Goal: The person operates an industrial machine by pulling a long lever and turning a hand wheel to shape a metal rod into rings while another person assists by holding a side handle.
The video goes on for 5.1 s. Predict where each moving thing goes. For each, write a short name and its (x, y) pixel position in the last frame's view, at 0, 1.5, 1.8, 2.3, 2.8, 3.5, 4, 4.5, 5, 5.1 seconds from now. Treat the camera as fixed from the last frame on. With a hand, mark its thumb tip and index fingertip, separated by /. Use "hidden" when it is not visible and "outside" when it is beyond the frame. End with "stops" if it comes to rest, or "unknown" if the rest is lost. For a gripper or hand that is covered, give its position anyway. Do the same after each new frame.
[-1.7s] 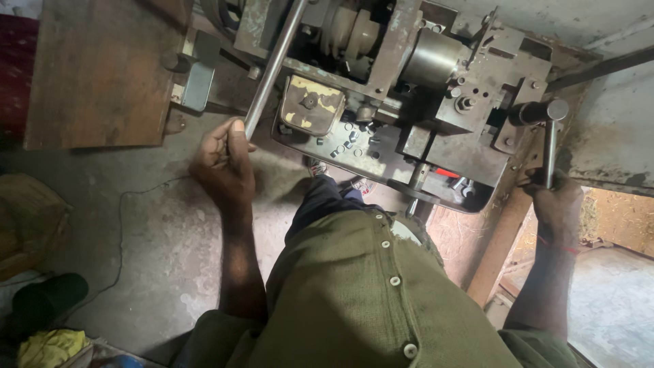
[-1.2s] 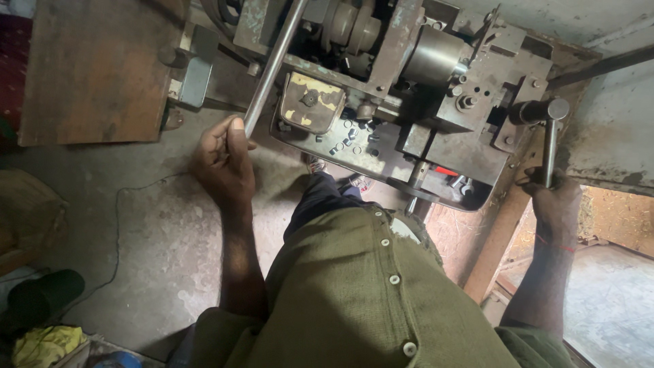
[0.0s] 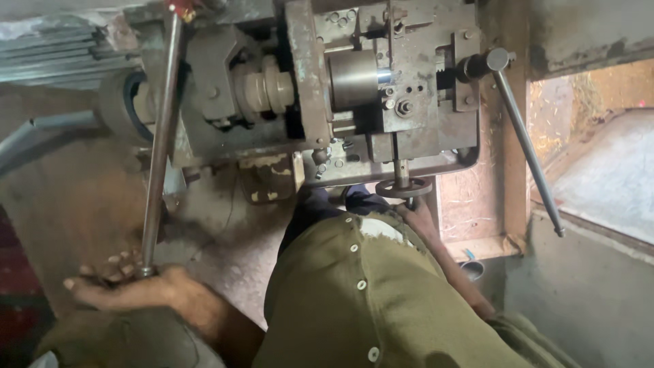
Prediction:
long metal lever with red cloth tied on: (161, 138) (172, 131) (171, 128) (186, 85) (192, 63) (198, 53) (199, 45) (199, 45) stops
metal hand wheel: (404, 188) (423, 190) (424, 188) (424, 180) (428, 171) (417, 186) (410, 190) (413, 186) (412, 185) (414, 179)
left hand: (67, 285)/(87, 266) (55, 259)/(60, 246) (46, 255)/(65, 247) (135, 216)/(56, 188) (46, 153)/(70, 148) (39, 119)/(67, 121) (38, 99)/(61, 104) (32, 96)/(59, 105) (28, 98)/(57, 110) (30, 99)/(58, 112)
right hand: (396, 202)/(402, 192) (436, 204)/(431, 205) (400, 200)/(398, 194) (446, 193)/(418, 211) (462, 190)/(426, 209) (386, 201)/(392, 207) (377, 210)/(374, 212) (381, 204)/(381, 203) (407, 198)/(396, 209) (431, 199)/(410, 204)

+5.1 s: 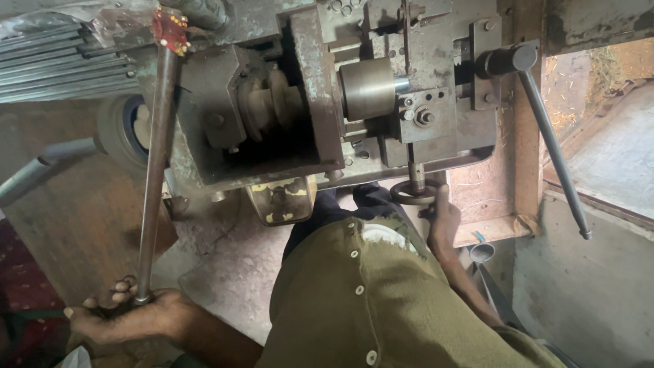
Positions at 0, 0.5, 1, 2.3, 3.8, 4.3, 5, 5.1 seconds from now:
left hand: (67, 316)/(91, 303) (70, 315)/(92, 296) (71, 312)/(94, 298) (72, 310)/(91, 295) (100, 313)/(83, 298) (67, 311)/(90, 296) (70, 306)/(90, 295) (72, 307)/(91, 294)
right hand: (443, 190)/(424, 192) (464, 183)/(437, 207) (421, 190)/(416, 188) (425, 193)/(420, 194) (408, 194)/(400, 192) (431, 198)/(425, 190) (460, 185)/(431, 197) (461, 185)/(431, 200)

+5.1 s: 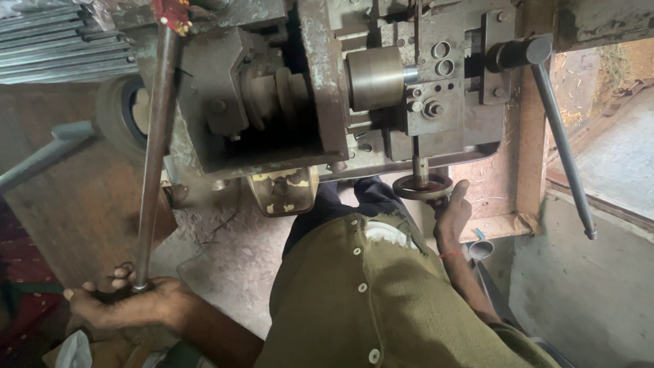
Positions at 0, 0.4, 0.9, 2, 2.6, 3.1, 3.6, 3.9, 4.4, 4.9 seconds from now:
right hand: (467, 182)/(435, 197) (422, 190)/(417, 203) (399, 205)/(402, 209) (451, 181)/(430, 193) (457, 181)/(432, 202) (433, 201)/(423, 206) (409, 190)/(408, 183) (425, 191)/(422, 183) (464, 185)/(434, 185) (460, 183)/(434, 194)

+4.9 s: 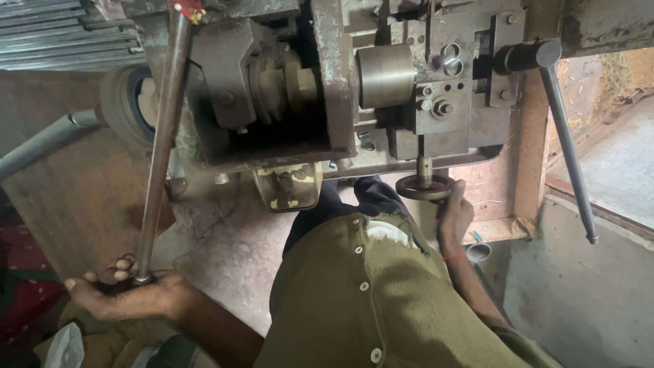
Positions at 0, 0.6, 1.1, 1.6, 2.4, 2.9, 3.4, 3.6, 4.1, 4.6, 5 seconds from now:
left hand: (71, 286)/(93, 275) (67, 289)/(90, 275) (70, 282)/(92, 270) (69, 284)/(91, 271) (72, 283)/(94, 268) (85, 292)/(78, 273) (68, 287)/(89, 275) (70, 285)/(92, 275) (73, 289)/(91, 273) (106, 284)/(83, 272) (82, 292)/(68, 274)
right hand: (463, 184)/(436, 195) (404, 207)/(403, 210) (415, 205)/(411, 203) (446, 182)/(427, 201) (415, 189)/(410, 200) (403, 205)/(399, 206) (416, 204)/(410, 205) (422, 191)/(421, 181) (473, 182)/(439, 186) (455, 183)/(433, 197) (440, 190)/(432, 194)

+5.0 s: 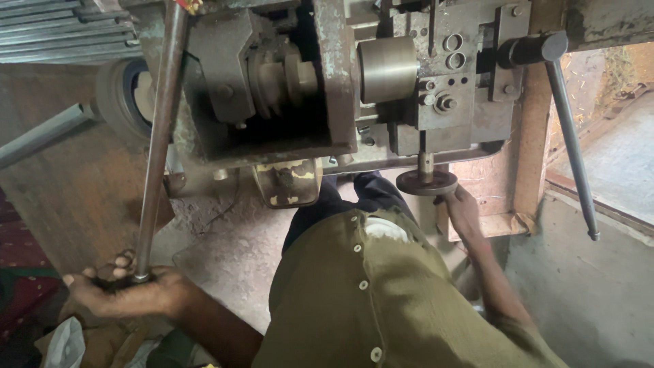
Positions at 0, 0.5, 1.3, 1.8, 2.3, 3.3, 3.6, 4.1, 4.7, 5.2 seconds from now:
left hand: (75, 291)/(60, 272) (88, 281)/(81, 272) (79, 292)/(69, 271) (75, 291)/(70, 267) (72, 288)/(65, 268) (63, 283)/(86, 270) (66, 283)/(83, 268) (67, 281)/(91, 267) (82, 292)/(68, 274) (75, 283)/(88, 262)
right hand: (439, 186)/(431, 190) (409, 187)/(403, 181) (461, 181)/(437, 176) (474, 177)/(440, 192) (433, 185)/(427, 185) (405, 188)/(407, 181) (455, 182)/(434, 183) (474, 177)/(443, 195) (446, 189)/(438, 195) (401, 184)/(397, 178)

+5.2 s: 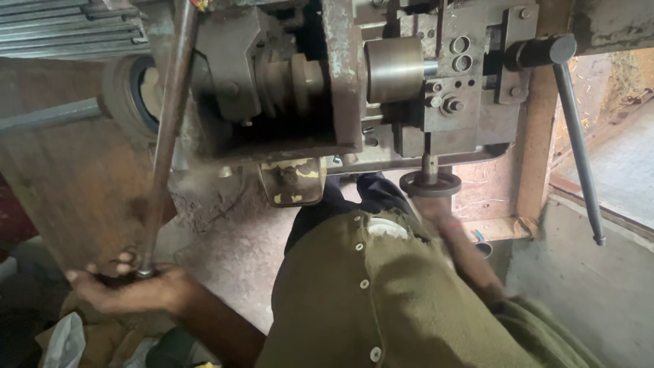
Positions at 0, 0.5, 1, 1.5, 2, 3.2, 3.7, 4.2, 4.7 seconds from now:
left hand: (76, 280)/(89, 259) (66, 277)/(88, 267) (85, 284)/(78, 266) (110, 265)/(81, 264) (115, 261)/(84, 268) (102, 274)/(82, 268) (110, 264)/(80, 262) (88, 283)/(77, 261) (76, 275)/(96, 265)
right hand: (403, 185)/(399, 179) (400, 194)/(400, 185) (476, 177)/(441, 185) (411, 184)/(409, 194) (405, 198)/(402, 195) (477, 177)/(440, 183) (466, 178)/(438, 197) (442, 199)/(429, 202) (391, 191)/(399, 185)

